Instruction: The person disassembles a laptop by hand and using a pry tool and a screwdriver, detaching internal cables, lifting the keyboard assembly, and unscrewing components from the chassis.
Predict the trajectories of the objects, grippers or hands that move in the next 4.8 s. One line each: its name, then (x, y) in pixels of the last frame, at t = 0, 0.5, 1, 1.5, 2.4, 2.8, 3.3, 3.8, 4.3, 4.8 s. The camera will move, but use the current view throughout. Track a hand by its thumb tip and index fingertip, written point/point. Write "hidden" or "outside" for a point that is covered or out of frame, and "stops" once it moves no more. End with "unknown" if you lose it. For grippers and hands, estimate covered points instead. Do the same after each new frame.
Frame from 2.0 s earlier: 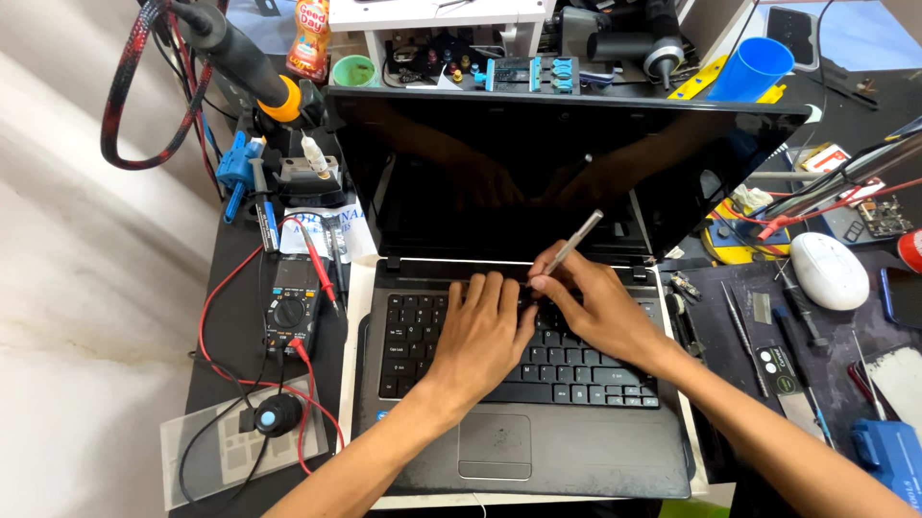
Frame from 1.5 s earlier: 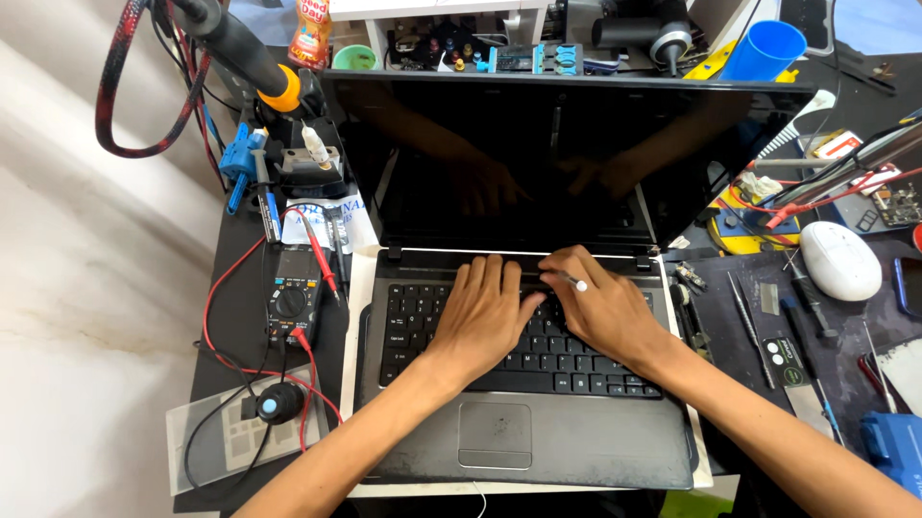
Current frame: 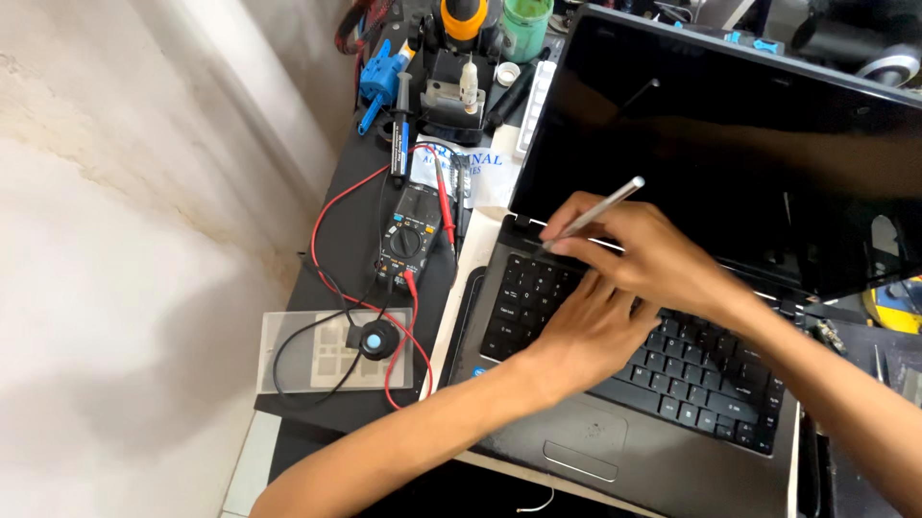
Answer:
black laptop keyboard with silver back: (634, 357) (634, 357) (634, 357) (634, 357) (638, 352) (676, 401) (643, 438) (654, 452) stops
silver metal pry tool: (592, 213) (684, 220) (692, 327) (614, 210) (561, 180) (540, 226) (618, 298) (603, 299) (592, 293) (587, 294)
left hand: (641, 324)/(651, 289) (642, 305)/(635, 272) (657, 303)/(662, 258) (641, 269)/(642, 243) (542, 257)/(537, 209) (545, 299)/(539, 279) (629, 356)/(625, 336) (623, 356)/(616, 345) (615, 353)/(607, 345) (608, 354)/(600, 350)
right hand: (559, 251)/(549, 238) (633, 240)/(633, 226) (666, 311)/(669, 287) (631, 321)/(646, 288) (639, 329)/(639, 290) (673, 431)/(655, 385) (613, 497)/(626, 452) (657, 381)/(657, 361) (662, 390)/(657, 373) (655, 382)/(653, 357)

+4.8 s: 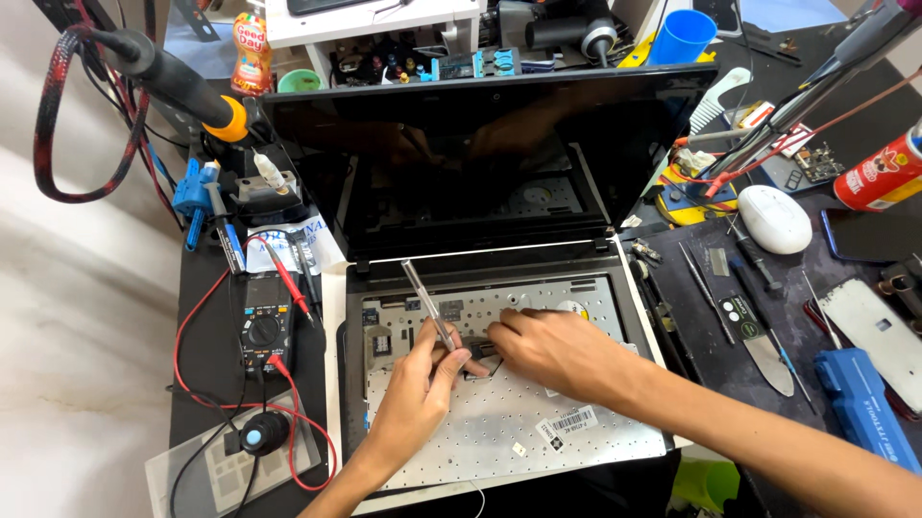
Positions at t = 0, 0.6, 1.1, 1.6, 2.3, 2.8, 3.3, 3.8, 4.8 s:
black laptop keyboard with silver back: (511, 413) (511, 413) (511, 413) (511, 413) (512, 415) (518, 425) (558, 422) (634, 410) outside
silver metal pry tool: (431, 309) (416, 313) (425, 309) (530, 338) (685, 285) (705, 318) stops
left hand: (463, 351)/(458, 351) (457, 347)/(454, 347) (463, 351)/(463, 347) (475, 383)/(480, 362) (508, 449)/(493, 387) (491, 499)/(506, 401) (527, 496)/(544, 393) (575, 458)/(589, 375) outside
right hand: (519, 354)/(508, 335) (505, 359)/(507, 354) (511, 390)/(504, 393) (524, 403)/(483, 362) (678, 290)/(688, 268) (568, 463)/(556, 364) (575, 497)/(553, 380) (616, 482)/(625, 389) outside

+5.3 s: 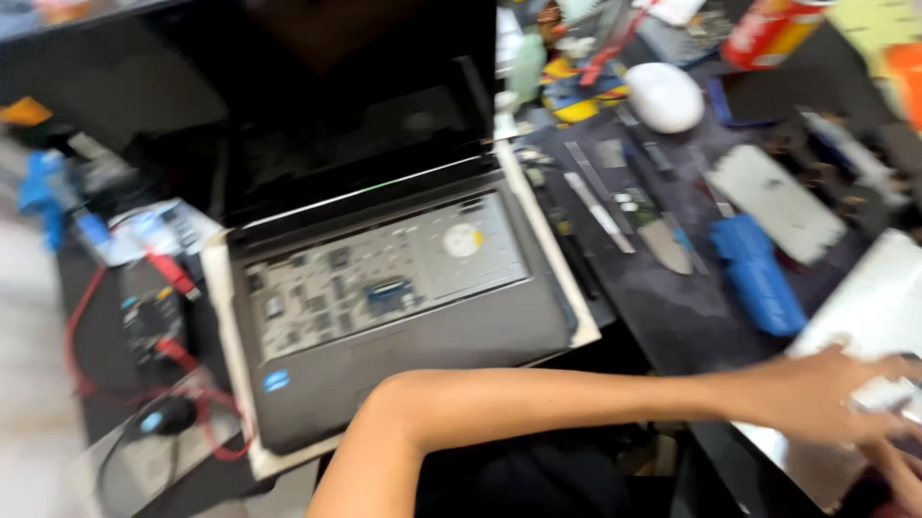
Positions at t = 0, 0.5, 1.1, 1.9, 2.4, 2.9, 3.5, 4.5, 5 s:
black Acer laptop: (377, 245) (377, 245) (377, 245) (373, 267) (374, 275) (362, 299) (408, 320) (377, 303) (338, 259)
black laptop keyboard with silver back: (850, 345) (771, 415) stops
left hand: (884, 426)/(912, 375) (651, 422)/(679, 397) (508, 376)/(521, 313) (508, 378)/(509, 321) (492, 356)/(486, 327) (479, 402)/(491, 382) (409, 447)/(405, 382) (350, 431)/(356, 378) (270, 345)/(202, 314)

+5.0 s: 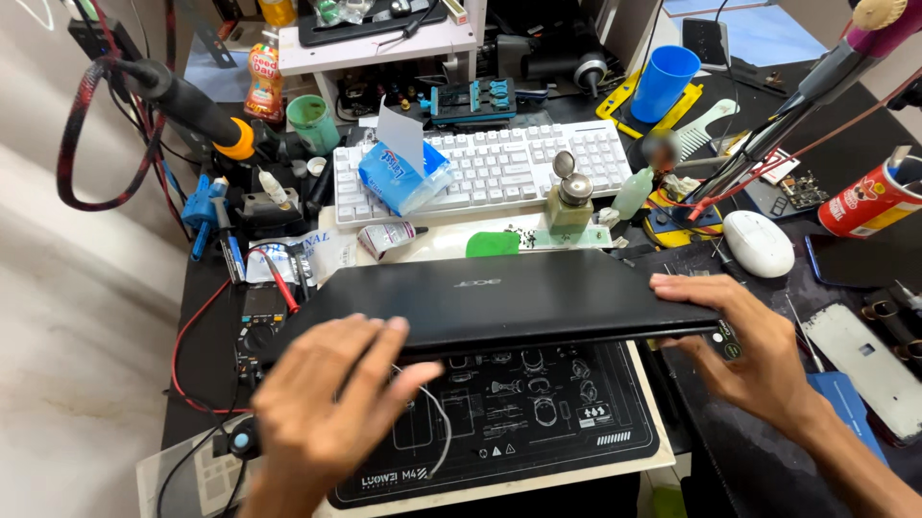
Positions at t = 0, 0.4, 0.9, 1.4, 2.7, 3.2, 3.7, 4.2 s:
black Acer laptop: (483, 305) (475, 283) (482, 274) (512, 244) (495, 344) stops
black and blue screwdriver: (746, 327) (746, 327) (746, 327) (746, 327) (746, 327) (746, 327) (746, 327) (764, 313)
left hand: (427, 365)/(391, 324) (305, 338)/(290, 282) (318, 298)/(307, 265) (319, 287)/(288, 245) (376, 297)/(354, 289) (388, 291)/(361, 256) (462, 288)/(441, 286) (551, 329)/(526, 319)
right hand: (668, 340)/(670, 288) (657, 307)/(657, 260) (638, 302)/(655, 241) (672, 262)/(690, 222) (605, 298)/(614, 277) (597, 323)/(612, 262) (736, 308)/(741, 293) (742, 316)/(753, 295)

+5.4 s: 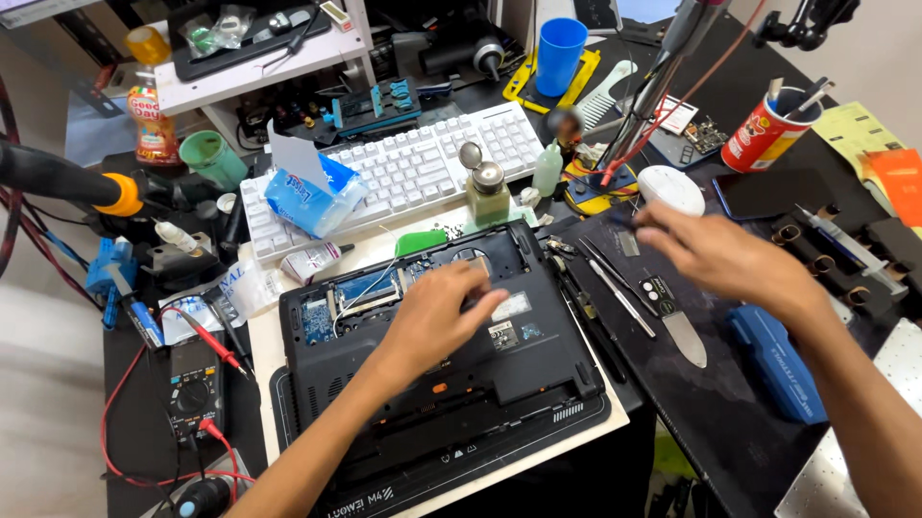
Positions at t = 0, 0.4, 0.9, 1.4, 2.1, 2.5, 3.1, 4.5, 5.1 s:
black and blue screwdriver: (641, 226) (538, 124) (516, 137) (520, 143) (509, 146) (499, 150) (485, 149) (502, 140) (492, 142)
left hand: (504, 298)/(481, 301) (506, 200)/(507, 204) (494, 205)/(479, 190) (493, 212)/(465, 174) (517, 229)/(510, 224) stops
right hand: (644, 239)/(642, 229) (562, 126)/(573, 103) (545, 137)/(554, 107) (532, 145)/(561, 110) (525, 150)/(554, 107) (518, 149)/(547, 108) (524, 135)/(541, 117) (527, 129)/(549, 103) (533, 138)/(554, 108)

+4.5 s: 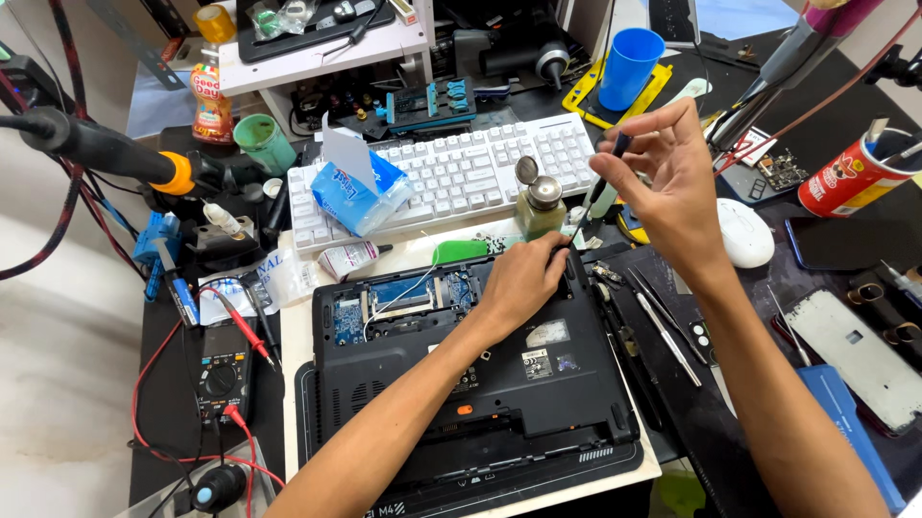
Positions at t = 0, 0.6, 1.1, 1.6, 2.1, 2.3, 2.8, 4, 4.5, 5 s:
black and blue screwdriver: (599, 184) (594, 183) (597, 187) (591, 187) (597, 190) (600, 183) (603, 180) (633, 166) (627, 172) (608, 174)
left hand: (566, 250)/(566, 243) (566, 251)/(564, 243) (565, 250)/(564, 243) (565, 250)/(563, 244) (565, 250)/(564, 243) (565, 249)/(565, 241) (567, 249)/(564, 242) (589, 240)/(576, 230) (588, 242)/(572, 229) (595, 247)/(576, 245)
right hand: (601, 153)/(630, 129) (606, 164)/(634, 134) (585, 159)/(626, 127) (599, 169)/(625, 144) (598, 172)/(631, 139) (609, 170)/(636, 138) (613, 167)/(645, 128) (642, 146)/(676, 101) (637, 151)/(666, 106) (615, 164)/(639, 115)

